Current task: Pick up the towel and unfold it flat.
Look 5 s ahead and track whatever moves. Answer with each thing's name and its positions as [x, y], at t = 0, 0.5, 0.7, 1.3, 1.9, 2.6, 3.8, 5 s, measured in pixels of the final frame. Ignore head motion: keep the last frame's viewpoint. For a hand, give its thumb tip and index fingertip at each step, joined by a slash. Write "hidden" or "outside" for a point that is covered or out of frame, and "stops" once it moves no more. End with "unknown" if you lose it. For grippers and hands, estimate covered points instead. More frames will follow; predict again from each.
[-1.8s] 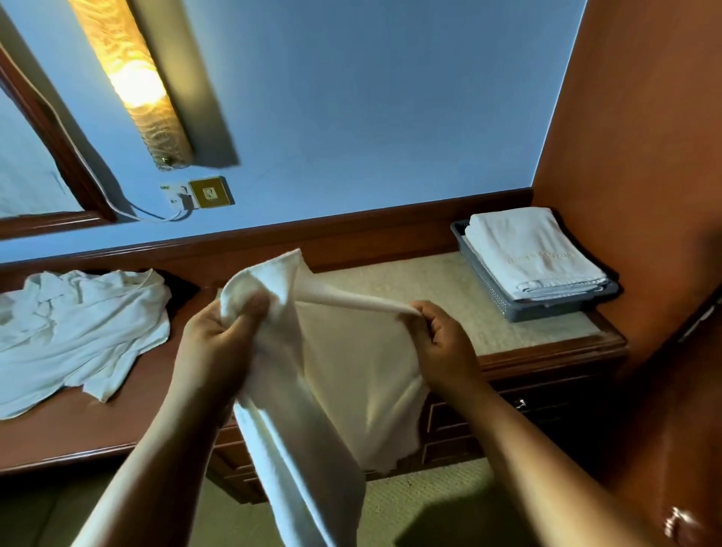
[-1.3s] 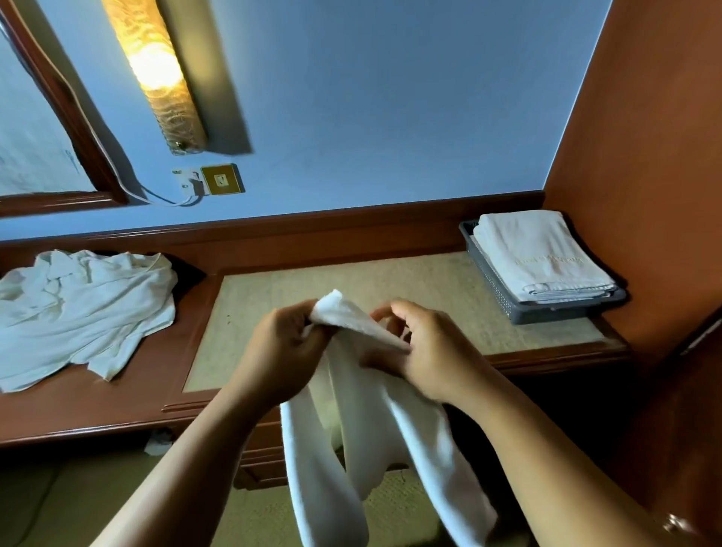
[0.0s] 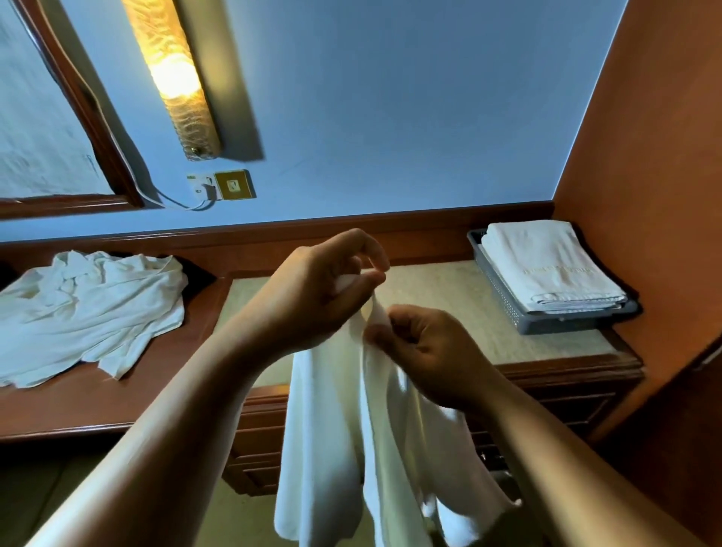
white towel: [367, 440] [410, 416] [375, 461] [403, 427] [411, 450] [384, 477] [378, 455] [408, 448]
left hand: [383, 275]/[385, 263] [313, 358]/[320, 372] [386, 352]/[389, 357] [299, 360]/[303, 380] [335, 343]/[342, 360] [361, 338]/[370, 345] [343, 332]/[359, 334] [396, 345]/[383, 331]
right hand: [366, 327]/[366, 337] [462, 306]/[472, 321] [394, 391]/[400, 327] [485, 331]/[477, 326] [443, 356]/[445, 347] [422, 354]/[423, 338] [401, 352]/[400, 350] [408, 340]/[414, 338]

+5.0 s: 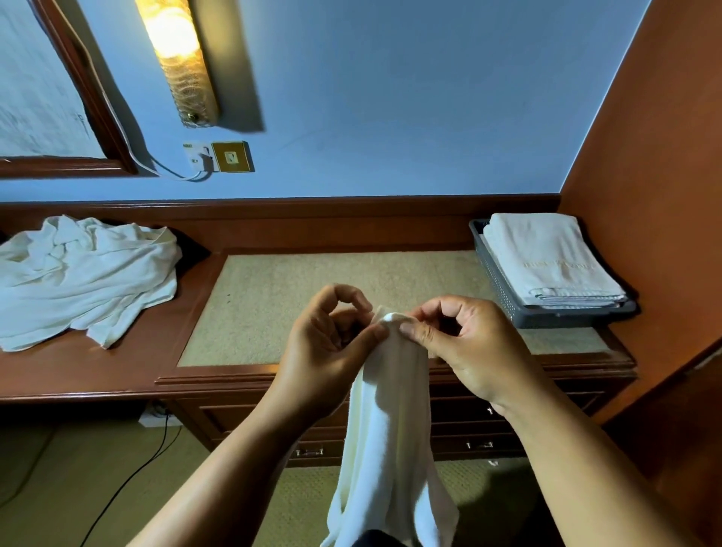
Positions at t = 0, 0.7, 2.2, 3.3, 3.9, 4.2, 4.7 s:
white towel: [389, 434] [348, 455] [379, 466] [349, 458] [325, 418] [246, 399] [170, 402]
left hand: [384, 328]/[372, 313] [376, 298]/[392, 283] [357, 373]/[360, 374] [363, 321]/[368, 348] [321, 339]/[327, 333] [286, 313]/[289, 309] [229, 314]/[233, 311]
right hand: [397, 324]/[404, 322] [361, 362]/[395, 357] [395, 317]/[385, 336] [422, 375]/[433, 395] [382, 356]/[389, 349] [337, 349]/[336, 339] [241, 355]/[246, 355]

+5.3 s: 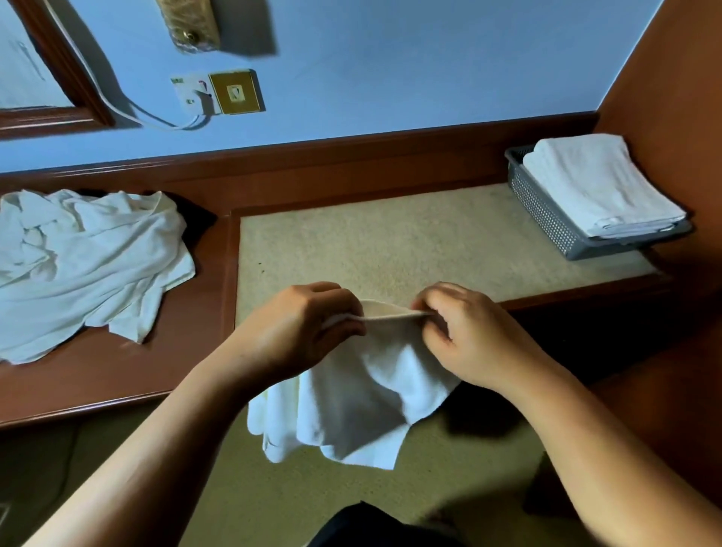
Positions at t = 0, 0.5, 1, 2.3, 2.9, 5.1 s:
white towel: [350, 395] [365, 399] [382, 404] [402, 416] [388, 387] [374, 221]
left hand: [364, 324]/[362, 321] [352, 356]/[347, 359] [266, 425]/[273, 426] [370, 404]/[371, 400] [266, 442]/[277, 438] [242, 141]/[236, 141]
right hand: [429, 321]/[413, 310] [392, 301]/[421, 313] [394, 331]/[423, 306] [386, 345]/[394, 338] [427, 300]/[436, 296] [464, 116]/[470, 116]

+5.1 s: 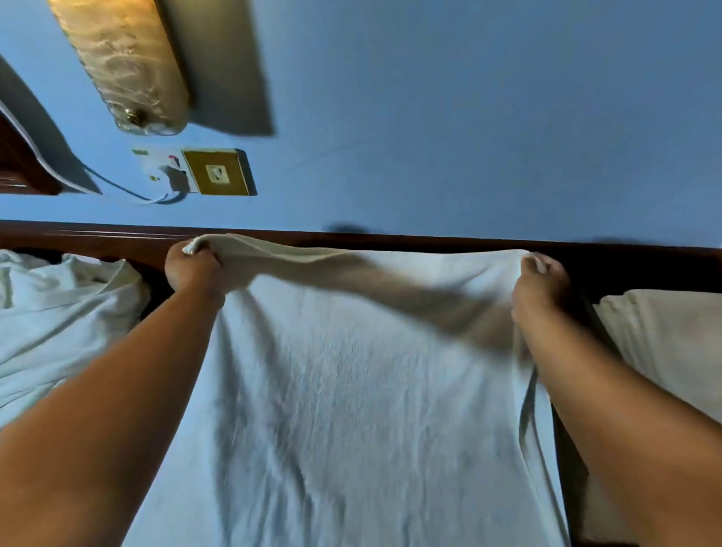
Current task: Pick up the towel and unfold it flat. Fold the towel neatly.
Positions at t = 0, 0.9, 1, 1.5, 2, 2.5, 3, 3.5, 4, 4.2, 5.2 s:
white towel: [361, 395] [333, 415] [337, 416] [346, 418] [344, 417] [341, 408] [345, 402] [337, 396] [337, 392] [332, 397] [357, 411]
left hand: [203, 246]/[199, 242] [406, 530]/[409, 500] [411, 536]/[414, 508] outside/[440, 522] [453, 530]/[452, 499] [420, 458]/[422, 422] [419, 372]/[407, 339] [413, 362]/[407, 331] [414, 360]/[408, 330] [415, 360]/[408, 330] [373, 455]/[366, 416]
right hand: [525, 257]/[534, 255] outside/[559, 539] [545, 542]/[556, 539] outside [569, 546]/[574, 527] [519, 437]/[537, 434] [472, 315]/[482, 329] [472, 315]/[490, 306] [477, 312]/[494, 305] [498, 303]/[503, 305] [474, 440]/[466, 428]

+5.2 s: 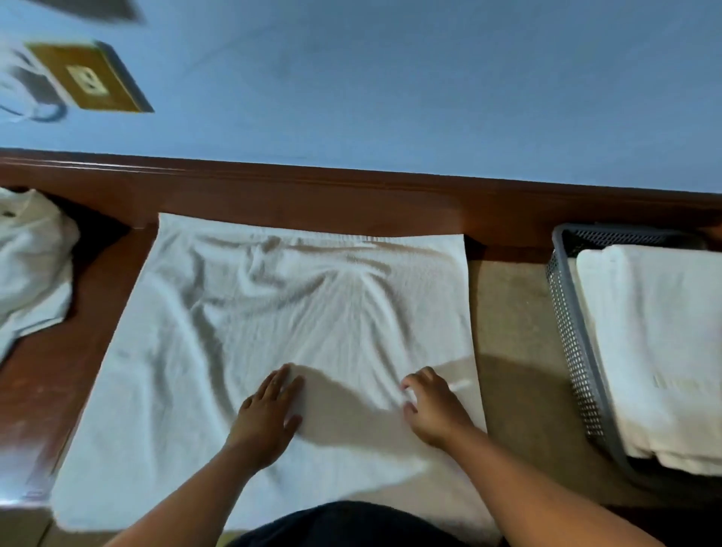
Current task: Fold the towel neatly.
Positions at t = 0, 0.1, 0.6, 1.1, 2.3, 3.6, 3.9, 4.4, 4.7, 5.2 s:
white towel: [299, 361] [299, 369] [306, 358] [296, 373] [286, 364] [271, 435] [273, 404] [273, 404] [278, 387] [295, 378]
left hand: [298, 410]/[297, 371] [265, 450]/[262, 408] [96, 500]/[71, 484] [72, 480]/[73, 481] [168, 531]/[201, 531] outside outside [250, 511]/[250, 494] [307, 508]/[309, 479] [298, 503]/[304, 463]
right hand: [406, 400]/[402, 386] [394, 422]/[388, 405] [283, 456]/[281, 436] [164, 489]/[175, 454] outside outside outside [424, 538]/[437, 524] [452, 478]/[477, 462] [487, 472]/[500, 476]

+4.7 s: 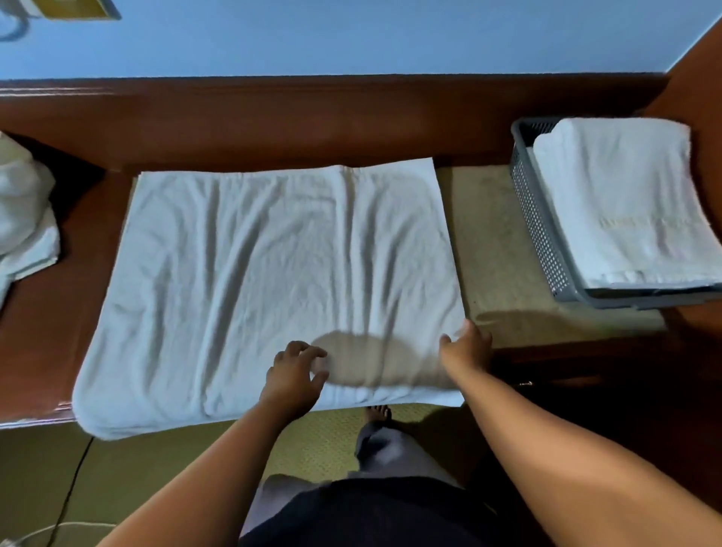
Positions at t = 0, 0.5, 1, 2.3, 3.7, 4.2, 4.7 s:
white towel: [282, 293] [297, 285] [304, 285] [314, 287] [349, 313] [350, 285] [356, 277]
left hand: [325, 372]/[324, 353] [317, 370]/[317, 343] [147, 391]/[123, 378] [286, 453]/[280, 442] [245, 488]/[245, 482] [258, 428]/[257, 394] [265, 347]/[259, 306]
right hand: [446, 336]/[465, 324] [475, 330]/[485, 335] [298, 354]/[293, 327] [312, 332]/[312, 325] [350, 450]/[356, 436] [331, 395]/[333, 363] [302, 314]/[315, 279]

